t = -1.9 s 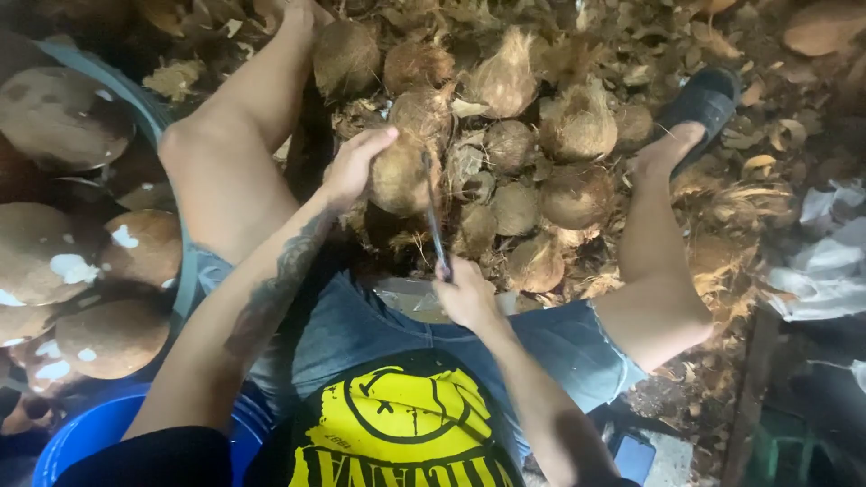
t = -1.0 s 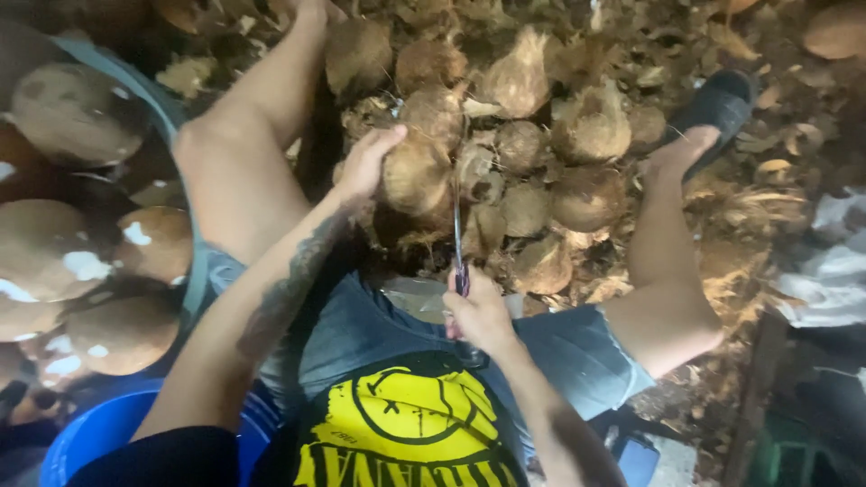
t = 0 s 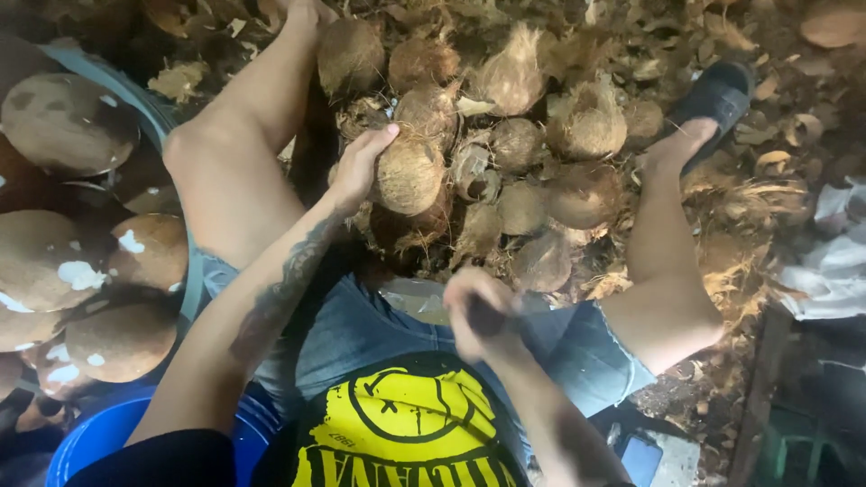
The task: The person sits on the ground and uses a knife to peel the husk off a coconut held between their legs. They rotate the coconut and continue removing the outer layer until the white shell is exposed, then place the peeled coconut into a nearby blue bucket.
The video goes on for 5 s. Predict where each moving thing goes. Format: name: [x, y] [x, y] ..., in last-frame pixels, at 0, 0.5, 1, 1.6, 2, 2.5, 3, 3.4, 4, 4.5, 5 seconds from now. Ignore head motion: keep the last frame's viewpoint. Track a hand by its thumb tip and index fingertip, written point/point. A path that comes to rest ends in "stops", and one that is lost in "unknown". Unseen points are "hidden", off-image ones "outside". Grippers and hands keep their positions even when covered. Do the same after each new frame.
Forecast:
curved machete knife: [498, 295] [444, 231] [485, 211] [473, 243] [590, 244] [459, 229] [455, 246] [514, 223] [466, 229] [672, 447] [435, 225]
left hand: [398, 127]/[399, 136] [413, 128]/[408, 126] [400, 128]/[398, 127] [410, 143]/[405, 133] [399, 150]/[396, 127] [395, 144]/[398, 125] [396, 150]/[402, 131] [393, 164]/[407, 127] [393, 153]/[389, 128] [405, 162]/[402, 132] [405, 158]/[391, 134]
right hand: [450, 294]/[449, 302] [426, 298]/[428, 291] [469, 252]/[476, 258] [455, 287]/[456, 290] [482, 324]/[487, 331] [451, 299]/[453, 303] [441, 288]/[442, 299] [474, 299]/[476, 301] [455, 282]/[454, 284] [513, 350]/[514, 348] [434, 294]/[434, 294]

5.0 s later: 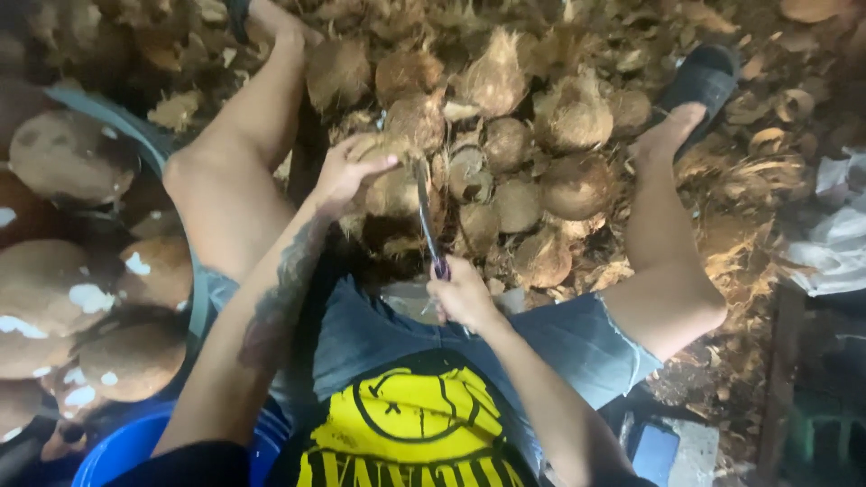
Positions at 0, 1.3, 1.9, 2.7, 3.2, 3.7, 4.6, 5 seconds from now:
curved machete knife: [428, 223] [471, 218] [450, 227] [631, 405] [470, 220] [484, 217] [425, 228] [423, 222]
left hand: [392, 161]/[377, 139] [392, 153]/[380, 134] [381, 141]/[380, 136] [385, 163]/[380, 135] [398, 156]/[372, 120] [384, 161]/[383, 125] [383, 164]/[380, 129] [401, 163]/[385, 128]
right hand: [433, 292]/[433, 291] [454, 286]/[454, 287] [451, 293]/[451, 297] [503, 296]/[492, 306] [448, 282]/[448, 294] [453, 285]/[454, 288] [427, 280]/[428, 290] [419, 285]/[420, 290]

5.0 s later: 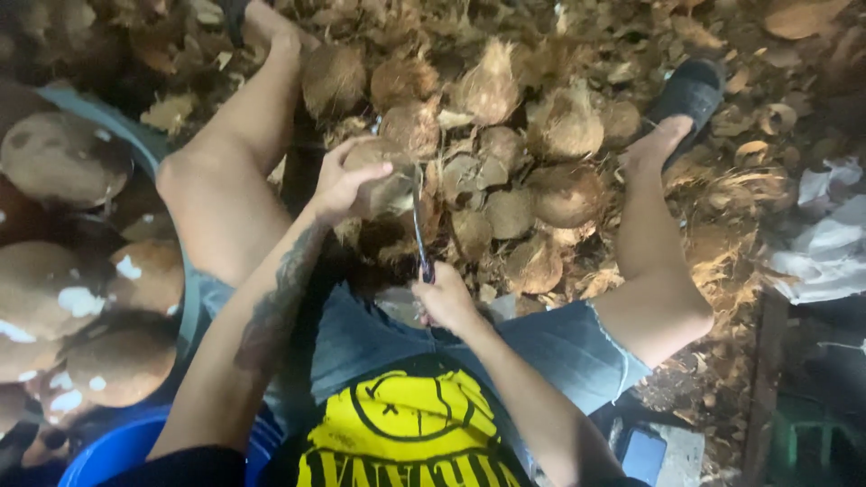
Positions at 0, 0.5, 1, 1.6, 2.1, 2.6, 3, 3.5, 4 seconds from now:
curved machete knife: [419, 230] [438, 253] [485, 226] [443, 221] [493, 223] [441, 238] [648, 414] [514, 209] [440, 212]
left hand: [400, 172]/[384, 137] [407, 195]/[398, 144] [395, 161]/[386, 138] [396, 164]/[384, 140] [377, 164]/[381, 142] [362, 162]/[374, 143] [360, 159]/[375, 143] [358, 159]/[374, 139] [364, 170]/[380, 144]
right hand: [414, 292]/[416, 298] [426, 293]/[430, 287] [445, 311]/[448, 308] [441, 287]/[440, 297] [451, 306]/[454, 313] [436, 292]/[435, 300] [453, 295]/[454, 318] [445, 298]/[442, 306] [439, 289]/[440, 295]

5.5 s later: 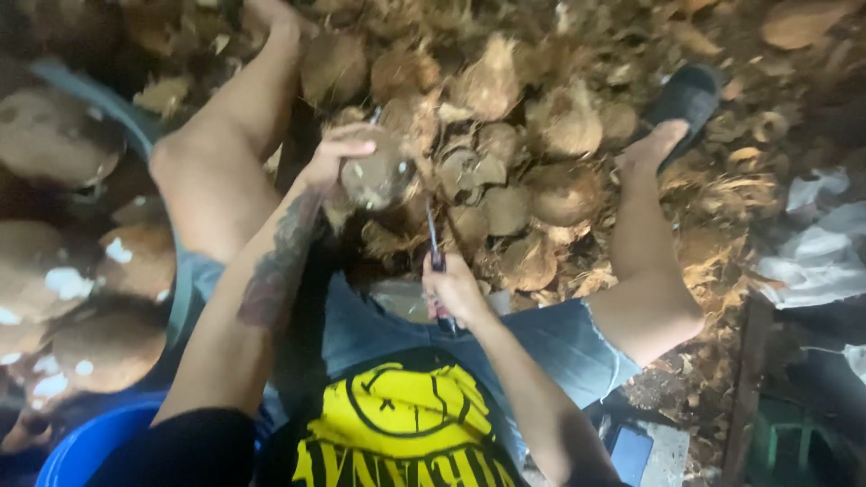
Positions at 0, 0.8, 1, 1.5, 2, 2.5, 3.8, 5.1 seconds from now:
brown coconut: [375, 169] [368, 176] [366, 180] [368, 183] [381, 180] [380, 186] [383, 193] [400, 184]
curved machete knife: [432, 227] [414, 224] [415, 234] [426, 237] [496, 215] [434, 240] [424, 233] [481, 258]
left hand: [373, 160]/[386, 136] [358, 149]/[377, 135] [358, 149]/[376, 136] [369, 170]/[381, 143] [392, 238]/[385, 138] [377, 232]/[382, 152] [358, 234]/[396, 159] [367, 232]/[395, 151]
right hand: [422, 292]/[421, 291] [415, 290]/[415, 292] [407, 296]/[411, 286] [428, 318]/[432, 319] [467, 300]/[473, 305] [443, 291]/[447, 299] [412, 313]/[418, 313] [460, 292]/[461, 301]

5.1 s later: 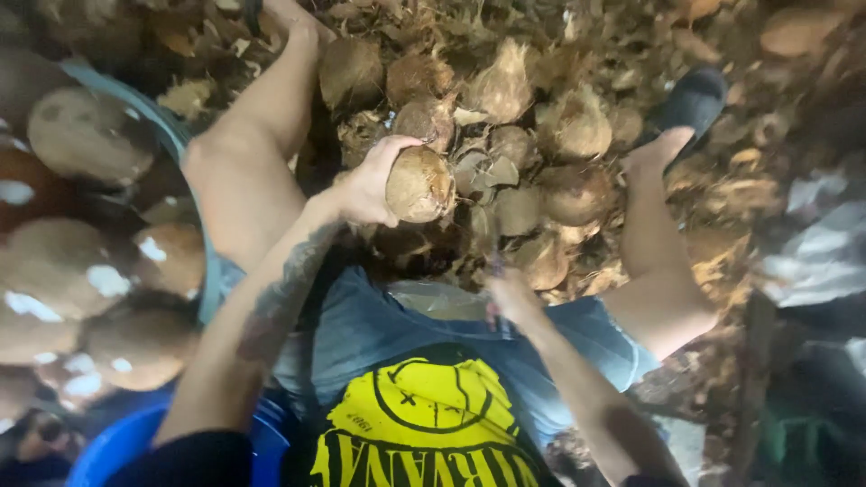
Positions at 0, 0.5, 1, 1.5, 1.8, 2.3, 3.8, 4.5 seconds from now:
brown coconut: [415, 184] [412, 186] [408, 182] [411, 190] [410, 185] [402, 183] [399, 186] [393, 179]
curved machete knife: [492, 257] [530, 314] [450, 233] [473, 215] [469, 250] [499, 230] [542, 280] [434, 216]
left hand: [382, 231]/[411, 152] [385, 226]/[412, 148] [429, 203]/[422, 141] [428, 204]/[425, 149] [426, 198]/[419, 149] [409, 190]/[405, 138] [399, 160]/[383, 148] [390, 142]/[385, 143]
right hand: [472, 290]/[473, 299] [481, 291]/[476, 289] [449, 291]/[451, 299] [457, 295]/[460, 315] [422, 283]/[424, 287] [480, 298]/[479, 306] [461, 299]/[459, 287] [439, 276]/[438, 265]

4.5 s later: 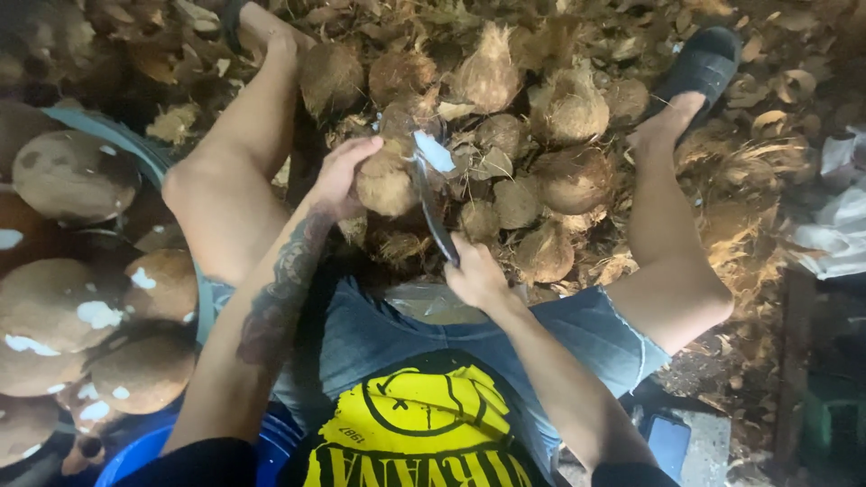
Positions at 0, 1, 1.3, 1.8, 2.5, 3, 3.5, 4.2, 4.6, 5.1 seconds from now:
brown coconut: [387, 180] [395, 194] [384, 191] [376, 190] [371, 193] [367, 202] [369, 186] [382, 178] stops
curved machete knife: [433, 214] [455, 220] [468, 224] [437, 222] [421, 228] [425, 244] [422, 234] [601, 284] [448, 217] [452, 235]
left hand: [379, 142]/[376, 144] [410, 195]/[400, 155] [378, 153]/[382, 157] [369, 144]/[375, 153] [365, 149]/[373, 157] [359, 154]/[370, 157] [357, 147]/[373, 153] [372, 155]/[364, 140] [376, 158]/[368, 144] [378, 154]/[372, 138]
right hand: [442, 275]/[442, 263] [451, 275]/[453, 273] [453, 293]/[448, 293] [442, 279]/[446, 279] [431, 282]/[435, 282] [431, 288]/[434, 294] [423, 285]/[426, 278] [462, 320]/[463, 336] [442, 285]/[444, 284] [441, 279]/[441, 282]

